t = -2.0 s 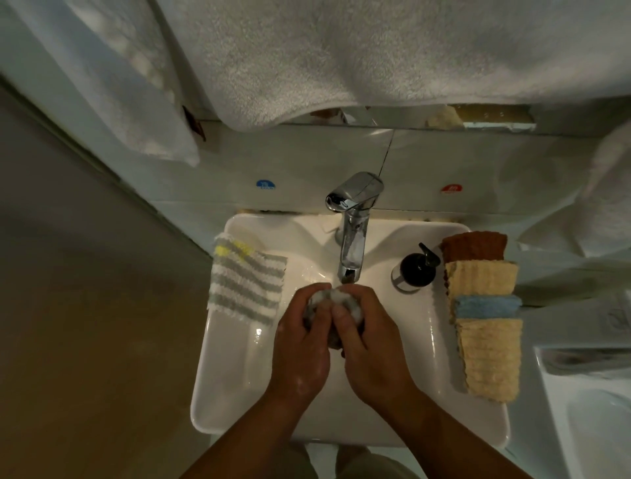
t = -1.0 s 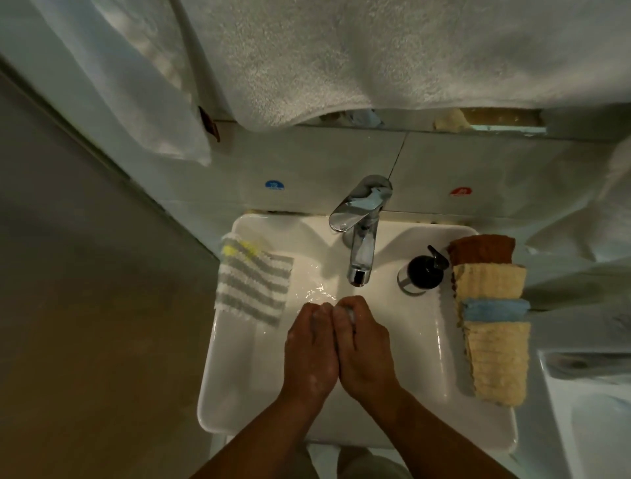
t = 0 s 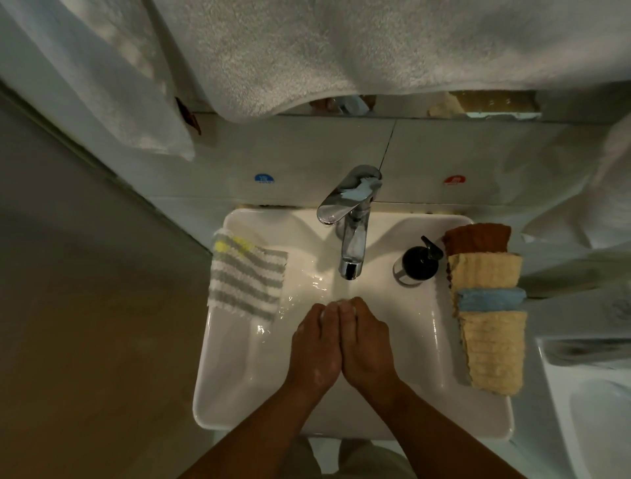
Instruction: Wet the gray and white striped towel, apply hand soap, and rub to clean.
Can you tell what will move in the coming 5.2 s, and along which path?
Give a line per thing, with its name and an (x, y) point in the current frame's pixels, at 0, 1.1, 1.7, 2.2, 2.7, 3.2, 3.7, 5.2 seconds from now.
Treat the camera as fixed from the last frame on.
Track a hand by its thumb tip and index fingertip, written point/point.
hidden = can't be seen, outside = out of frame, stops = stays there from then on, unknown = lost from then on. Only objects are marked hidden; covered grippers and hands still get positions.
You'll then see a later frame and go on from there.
gray and white striped towel: hidden hidden (342, 361) (316, 377) (340, 355) (331, 383) (326, 362) (336, 348)
left hand: (328, 303)/(344, 315) (332, 312)/(339, 332) (338, 315)/(335, 301) (294, 241)/(292, 242) (292, 284)/(292, 247) (255, 247)/(262, 250) (248, 262)/(252, 250) (245, 258)/(239, 259)
right hand: (344, 303)/(334, 312) (337, 314)/(332, 335) (346, 318)/(353, 278) (309, 314)/(340, 239) (393, 250)/(388, 240) (397, 297)/(395, 271) (400, 291)/(415, 278) (427, 239)/(414, 261)

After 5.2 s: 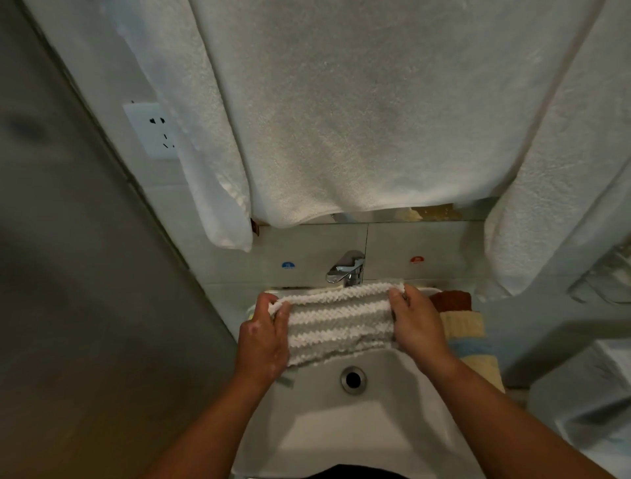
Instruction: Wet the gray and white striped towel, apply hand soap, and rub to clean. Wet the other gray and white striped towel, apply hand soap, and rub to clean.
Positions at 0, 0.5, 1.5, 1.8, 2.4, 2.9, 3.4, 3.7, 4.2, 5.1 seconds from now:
gray and white striped towel: (339, 322) (338, 335) (333, 380) (339, 390) (461, 415) (484, 403) (480, 394) stops
gray and white striped towel with yellow stain: (285, 378) (285, 378) (285, 378) (285, 378) (285, 378) (285, 378) (285, 378) (285, 378) (253, 302) (276, 303)
left hand: (284, 301)/(279, 304) (282, 307)/(285, 320) (318, 356)/(326, 355) (314, 357)/(323, 370) (430, 380)/(431, 392) (463, 368)/(453, 379) (434, 384)/(420, 397) (339, 373)/(326, 376) (237, 320)/(242, 307) (261, 328)/(257, 339)
right hand: (393, 287)/(389, 303) (393, 304)/(388, 315) (360, 360)/(348, 363) (354, 357)/(344, 372) (480, 377)/(476, 393) (501, 368)/(495, 383) (474, 359)/(486, 355) (358, 362)/(365, 357) (285, 335)/(284, 320) (325, 358)/(331, 359)

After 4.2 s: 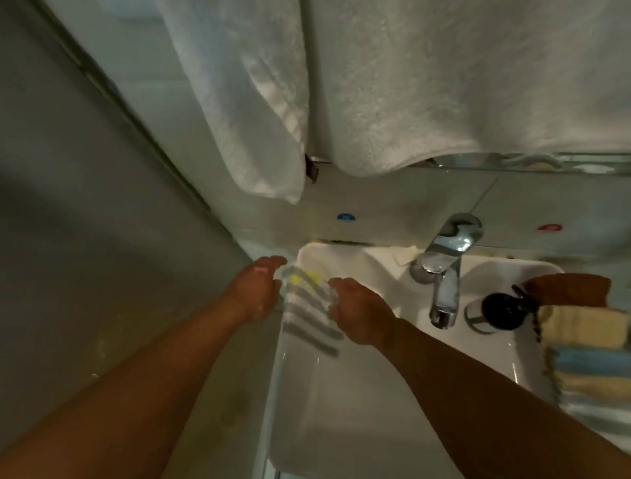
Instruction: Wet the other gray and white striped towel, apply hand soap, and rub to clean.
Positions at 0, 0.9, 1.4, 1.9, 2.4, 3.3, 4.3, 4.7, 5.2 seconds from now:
gray and white striped towel with yellow stain: (309, 306) (339, 330) (404, 391) (403, 390) (405, 388) (396, 386) (389, 406) (390, 406) (400, 409)
chrome faucet handle: (449, 245) (449, 245) (449, 245) (449, 245) (438, 241) (440, 223) stops
left hand: (273, 280)/(280, 262) (307, 307)/(302, 318) (366, 358)/(364, 369) (361, 383)/(362, 349) (360, 384)/(360, 350) (363, 391)/(361, 354) (366, 416)/(360, 374) stops
right hand: (333, 304)/(331, 281) (383, 339)/(393, 343) (441, 367)/(444, 362) (434, 312)/(469, 268) (414, 271)/(429, 245) (432, 378)/(425, 356) (427, 413)/(428, 388) (428, 417)/(429, 390) (441, 370)/(444, 347)

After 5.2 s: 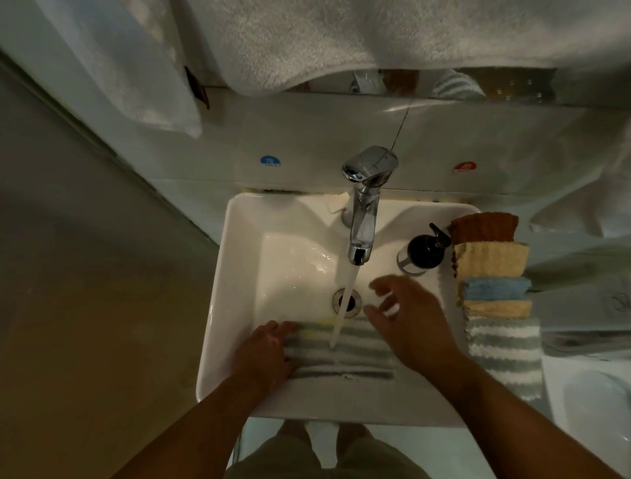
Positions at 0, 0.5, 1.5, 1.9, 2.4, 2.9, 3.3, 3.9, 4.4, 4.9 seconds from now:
gray and white striped towel with yellow stain: (337, 350) (340, 347) (340, 334) (339, 337) (330, 337) (327, 337) (326, 336) (327, 336) (341, 336) (341, 335)
soap dispenser with black pump: (422, 252) (424, 251) (426, 250) (388, 289) (366, 326) (355, 328) (354, 325) (358, 325) (401, 263) (412, 276)
chrome faucet handle: (370, 165) (368, 165) (361, 177) stops
left hand: (301, 357)/(298, 321) (300, 357)/(298, 320) (301, 341)/(295, 306) stops
right hand: (364, 307)/(368, 286) (341, 220)/(355, 162) (396, 253)/(439, 238) (371, 307)/(383, 285) (351, 346)/(355, 288) (333, 349)/(328, 299) (336, 345)/(334, 290) (339, 347)/(337, 296) (378, 281)/(401, 233) (389, 285)/(422, 254)

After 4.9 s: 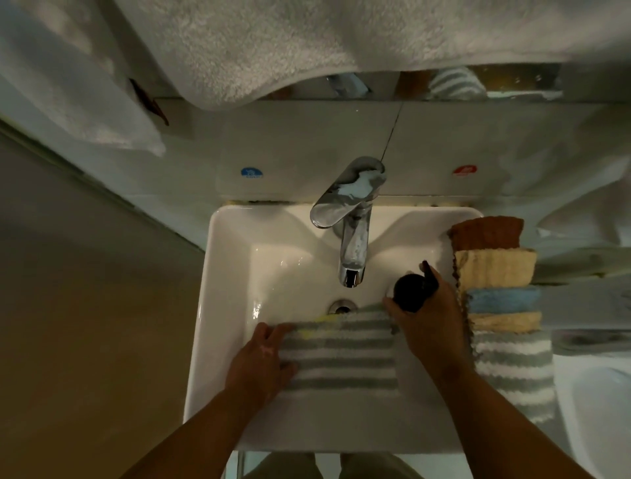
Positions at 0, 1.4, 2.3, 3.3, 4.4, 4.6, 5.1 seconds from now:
gray and white striped towel with yellow stain: (338, 351) (336, 344) (334, 320) (342, 316) (316, 328) (336, 316) (343, 315)
soap dispenser with black pump: (410, 291) (421, 257) stops
left hand: (297, 360)/(291, 321) (302, 327)/(310, 326) (340, 318)/(345, 329) (322, 323)/(335, 339) (305, 304)/(310, 321) (321, 323)/(335, 337) (329, 309)/(337, 330)
right hand: (387, 297)/(421, 263) (357, 331)/(353, 316) (348, 298)/(335, 319) (329, 304)/(329, 319) (316, 323)/(313, 339) (325, 299)/(327, 319) (334, 294)/(332, 312)

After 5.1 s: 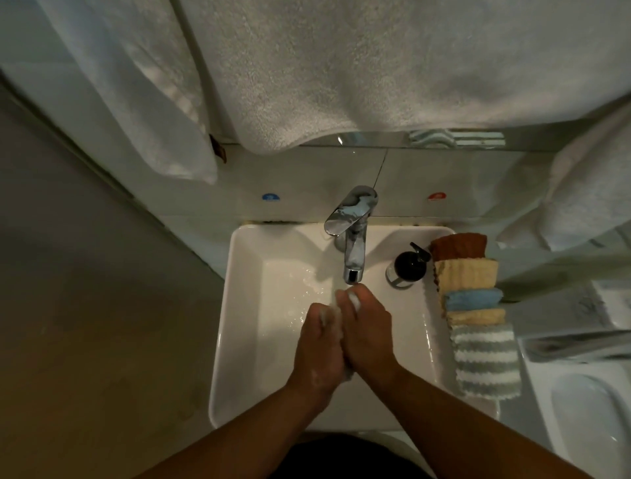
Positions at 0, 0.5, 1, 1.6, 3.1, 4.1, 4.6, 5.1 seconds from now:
gray and white striped towel with yellow stain: (347, 308) (356, 329) (365, 325) (342, 322) (353, 337) (346, 342) (326, 329) (339, 341)
left hand: (337, 302)/(344, 319) (358, 317)/(361, 331) (376, 308)/(369, 321) (326, 307)/(332, 320) (360, 322)/(366, 329) (341, 328)/(329, 337) (321, 320)/(323, 322) (325, 314)/(330, 309)
right hand: (339, 293)/(338, 307) (352, 315)/(351, 326) (363, 307)/(360, 324) (337, 317)/(337, 325) (356, 303)/(357, 319) (352, 308)/(359, 318) (332, 351)/(314, 346) (337, 333)/(332, 331)

